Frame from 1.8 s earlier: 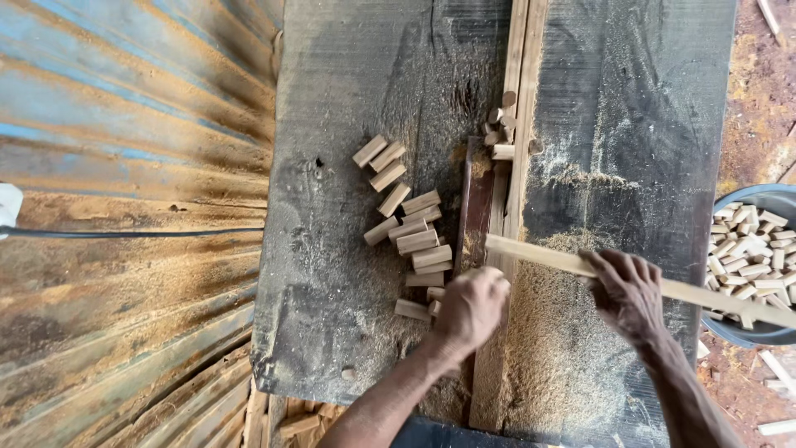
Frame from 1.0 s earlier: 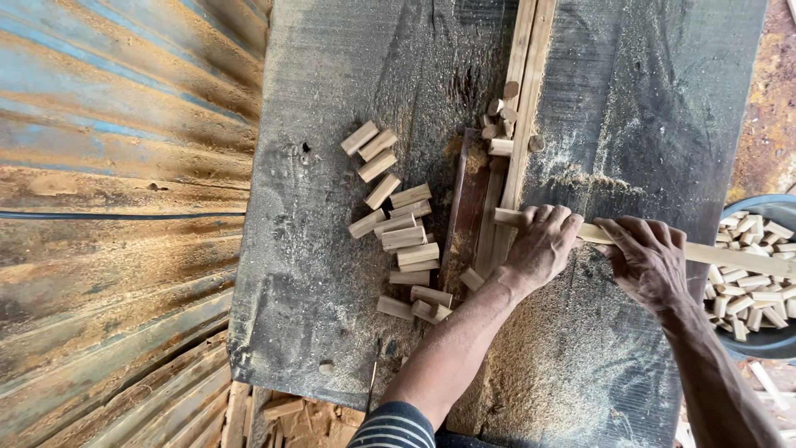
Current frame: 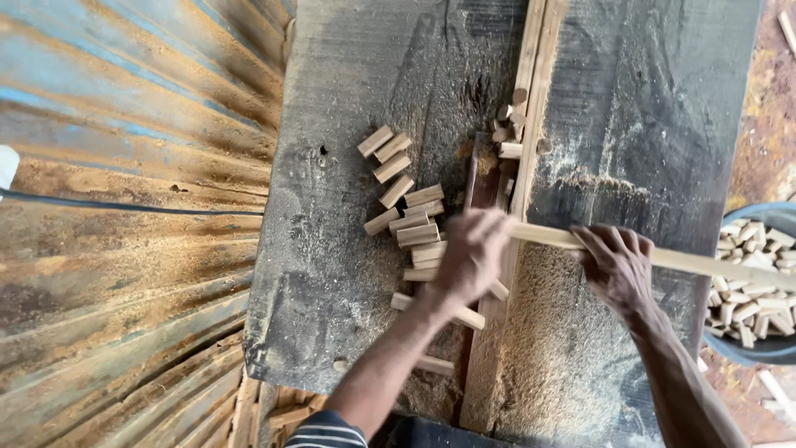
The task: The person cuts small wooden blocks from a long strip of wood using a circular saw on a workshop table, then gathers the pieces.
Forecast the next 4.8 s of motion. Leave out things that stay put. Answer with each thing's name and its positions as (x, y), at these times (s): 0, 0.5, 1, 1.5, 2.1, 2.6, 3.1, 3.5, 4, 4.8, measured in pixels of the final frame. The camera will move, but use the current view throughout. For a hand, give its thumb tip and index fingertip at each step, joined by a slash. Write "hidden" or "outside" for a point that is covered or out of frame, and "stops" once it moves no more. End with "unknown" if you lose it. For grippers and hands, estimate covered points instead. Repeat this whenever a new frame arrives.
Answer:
long wooden strip: (647, 255) (647, 236) (664, 211) (619, 245) (621, 220) (657, 244) (601, 237) (600, 219) (613, 217) (572, 236)
small wooden block: hidden hidden (506, 180) (489, 294) (492, 305) stops
small wooden block: hidden hidden hidden hidden hidden (501, 220) (487, 288) stops
small wooden block: hidden hidden hidden hidden hidden hidden hidden hidden (506, 195) (484, 277)
left hand: (519, 230)/(518, 227) (486, 218)/(482, 214) (493, 194)/(489, 183) (494, 275)/(483, 269) (483, 214)/(485, 208) (493, 230)/(488, 223) (487, 227)/(491, 218) (486, 219)/(488, 209) (496, 209)/(497, 197) (498, 252)/(489, 240)
right hand: (581, 256)/(575, 236) (568, 243)/(565, 219) (576, 209)/(577, 184) (532, 247)/(533, 227) (576, 235)/(577, 212) (590, 242)/(598, 221) (535, 245)/(539, 223) (578, 234)/(579, 214) (581, 230)/(583, 208) (534, 245)/(538, 226)

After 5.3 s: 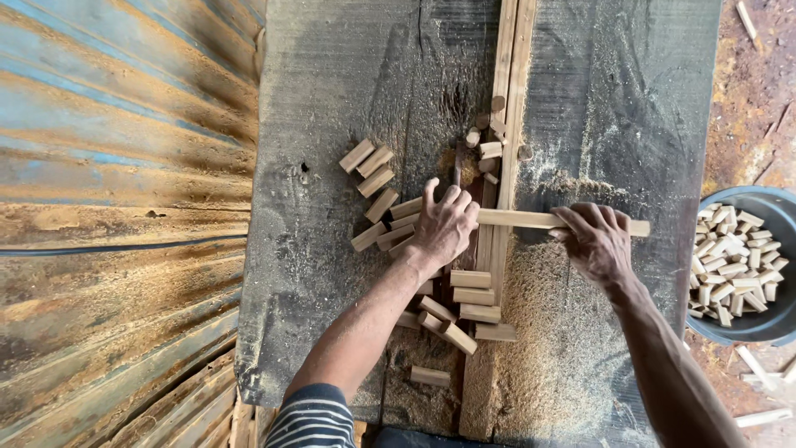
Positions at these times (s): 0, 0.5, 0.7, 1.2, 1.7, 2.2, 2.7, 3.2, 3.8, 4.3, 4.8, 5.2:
long wooden strip: (556, 221) (580, 211) (586, 232) (532, 241) (531, 220) (551, 201) (515, 244) (514, 238) (518, 198) (635, 273) (652, 354) (643, 370)
small wooden block: hidden (485, 189) (481, 220) (470, 280) stops
left hand: (474, 229)/(470, 218) (479, 210)/(474, 199) (479, 239)/(472, 232) (474, 241)/(473, 233) (474, 229)/(472, 215) (480, 211)/(477, 199) (481, 285)/(468, 277) (470, 243)/(467, 242) (476, 208)/(471, 201) (481, 274)/(481, 258) (493, 315)/(496, 294) (492, 320)/(496, 300)
right hand: (554, 240)/(556, 218) (563, 221)/(565, 204) (573, 244)/(578, 228) (516, 255)/(518, 235) (555, 240)/(557, 219) (559, 218)/(565, 196) (531, 264)/(533, 244) (531, 257)/(532, 232) (534, 217)/(535, 196) (643, 295)/(610, 270) (646, 380)/(643, 344) (621, 399)/(641, 388)

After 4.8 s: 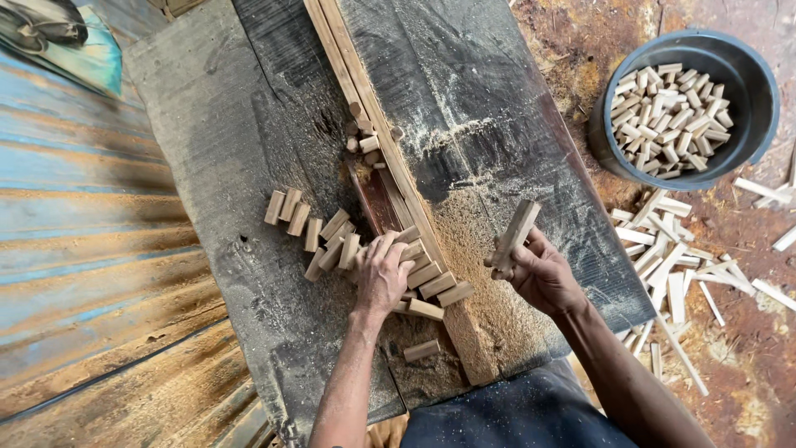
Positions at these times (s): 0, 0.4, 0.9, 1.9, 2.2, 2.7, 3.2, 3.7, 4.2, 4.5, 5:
long wooden strip: (516, 235) (517, 251) (529, 274) (509, 282) (486, 307) (457, 323) (433, 304) (430, 254) (400, 224) (390, 208) (385, 204)
left hand: (414, 271)/(408, 254) (418, 276)/(411, 259) (425, 285)/(419, 268) (465, 311)/(465, 296) (495, 340)/(482, 299) (446, 341)/(445, 289) (412, 306)/(413, 265) (431, 262)/(434, 248) (401, 240)/(403, 226) (379, 223)/(382, 212) (373, 217)/(373, 208)
right hand: (519, 257)/(509, 231) (508, 282)/(527, 266) (524, 306)/(544, 289) (522, 298)/(500, 291) (486, 346)/(488, 315) (481, 357)/(494, 342) (485, 338)/(478, 317) (443, 263)/(443, 244) (409, 218)/(418, 219) (404, 205)/(414, 204) (400, 203)/(402, 196)

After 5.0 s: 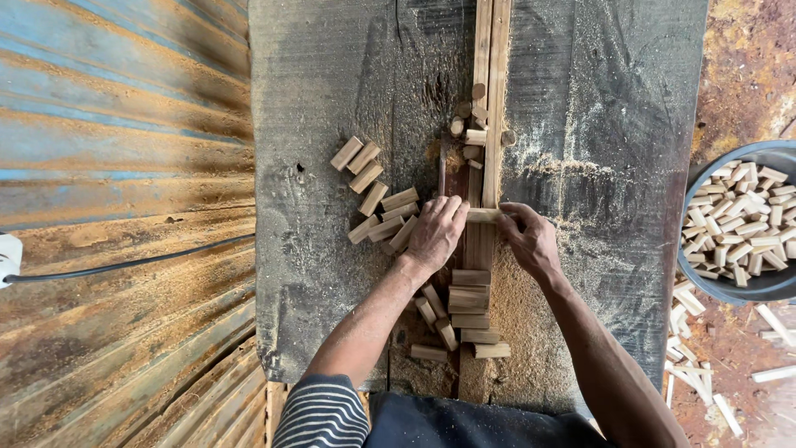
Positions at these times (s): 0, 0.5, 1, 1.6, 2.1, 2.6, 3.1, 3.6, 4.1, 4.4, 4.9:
long wooden strip: (480, 215) (479, 201) (481, 195) (480, 188) (480, 304) (404, 363) (392, 385) (381, 404) (394, 398) (425, 394) hidden
small wooden block: (429, 352) (429, 352) (429, 352) (429, 352) (429, 352) (429, 352) (433, 357) (408, 363) (423, 354) (445, 357) hidden
small wooden block: (468, 307) (468, 307) (468, 307) (468, 307) (468, 307) (468, 307) (468, 311) (471, 301) (480, 303) (508, 308) hidden
small wooden block: (469, 294) (469, 294) (469, 294) (469, 294) (469, 294) (469, 294) (467, 296) (476, 296) (483, 300) (515, 309) hidden
left hand: (461, 222)/(466, 213) (462, 215)/(465, 202) (465, 210)/(469, 194) (472, 202)/(477, 190) (475, 329)/(481, 300) (420, 382)/(420, 360) (427, 399)/(425, 386) (406, 416)/(401, 397) (420, 408)/(421, 391) (454, 412)/(451, 380) outside
right hand: (499, 224)/(501, 215) (500, 210)/(499, 201) (505, 203)/(504, 194) (517, 195)/(519, 187) (683, 430)/(683, 421) (483, 424)/(500, 357) (450, 396)/(439, 332) (455, 364)/(458, 331) (468, 359)/(471, 329) (495, 366)/(509, 338) outside

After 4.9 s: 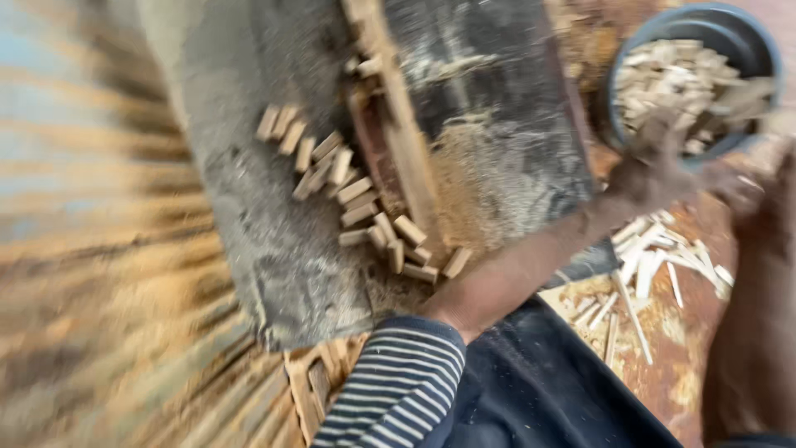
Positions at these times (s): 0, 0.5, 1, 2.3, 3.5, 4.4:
small wooden block: (456, 261) (445, 291) hidden hidden hidden hidden
left hand: (736, 197)/(679, 114) (378, 277)/(370, 259) (391, 274)/(378, 252) (539, 232)/(543, 204) (350, 270)/(343, 252) (593, 193)/(576, 150)
right hand: (766, 158)/(728, 153) (422, 311)/(418, 259) (419, 301)/(413, 285) (681, 238)/(680, 192) (360, 234)/(347, 221) (584, 202)/(590, 180)

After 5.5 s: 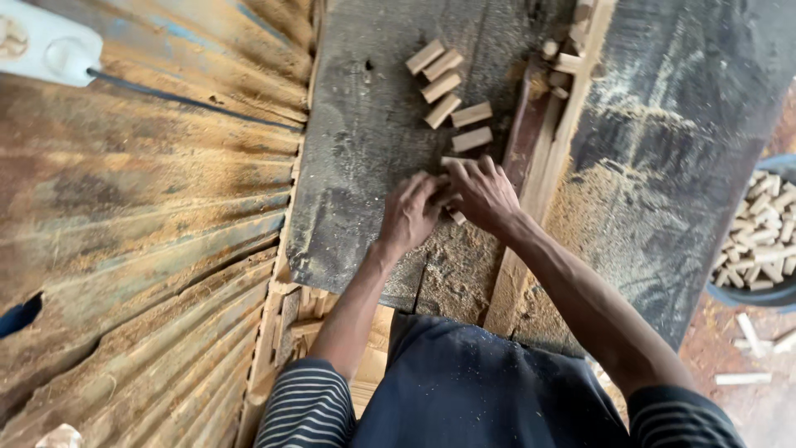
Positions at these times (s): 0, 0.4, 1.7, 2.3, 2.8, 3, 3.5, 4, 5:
small wooden block: (471, 139) (471, 139) (471, 139) (471, 139) (471, 139) (471, 139) (472, 146) (466, 199) hidden
small wooden block: (458, 163) (460, 177) (460, 177) (460, 177) (460, 177) (460, 177) (460, 177) (460, 197) hidden
small wooden block: hidden hidden (421, 201) (421, 201) (421, 201) (421, 201) (402, 182) hidden hidden
small wooden block: hidden (439, 251) (439, 252) (542, 287) hidden hidden hidden hidden hidden
bunch of wooden blocks: (448, 193) (449, 220) (513, 272) (578, 291) hidden hidden hidden hidden hidden
left hand: (442, 209)/(446, 188) (434, 238)/(437, 204) (445, 265)/(446, 253) (561, 314)/(552, 296) outside (523, 249)/(525, 235) (405, 199)/(400, 164) (432, 127)/(426, 104) outside
right hand: (453, 211)/(453, 177) (447, 244)/(459, 228) (541, 299)/(510, 286) (629, 323)/(604, 324) unknown

